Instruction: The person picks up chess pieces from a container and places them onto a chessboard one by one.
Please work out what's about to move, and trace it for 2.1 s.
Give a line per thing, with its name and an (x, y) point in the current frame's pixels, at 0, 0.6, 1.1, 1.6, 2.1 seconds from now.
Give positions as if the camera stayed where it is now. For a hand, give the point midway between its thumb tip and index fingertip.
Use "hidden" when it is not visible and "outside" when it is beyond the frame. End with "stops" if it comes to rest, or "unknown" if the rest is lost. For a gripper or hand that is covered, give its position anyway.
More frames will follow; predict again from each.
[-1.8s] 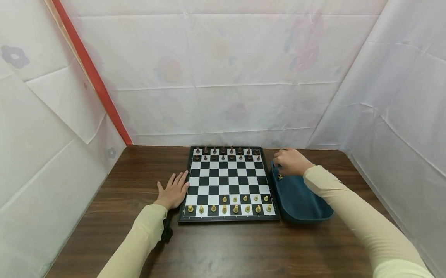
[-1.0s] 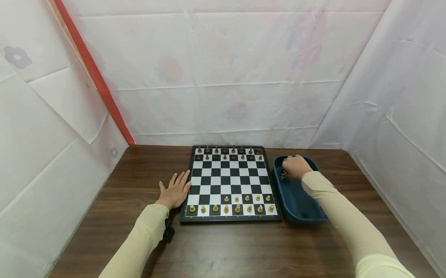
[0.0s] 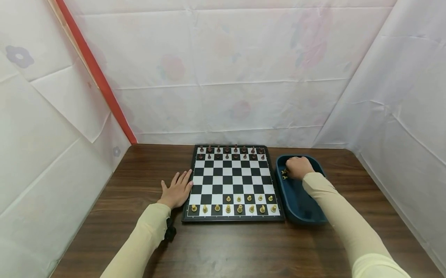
gold chess pawn: hidden (288, 172) (286, 170) (284, 167) (267, 169)
right hand: (286, 172) (287, 174) (287, 171) (284, 166) (262, 169)

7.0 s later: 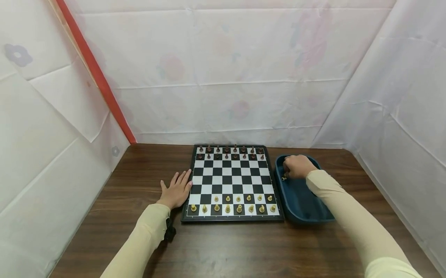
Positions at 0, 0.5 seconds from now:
gold chess pawn: (286, 174) (280, 164)
right hand: (282, 174) (275, 167)

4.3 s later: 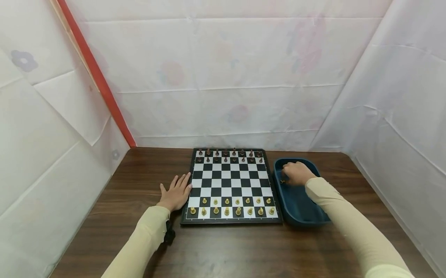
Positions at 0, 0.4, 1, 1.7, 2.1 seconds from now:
gold chess pawn: (282, 181) (282, 181) (287, 180) (282, 174) (270, 173)

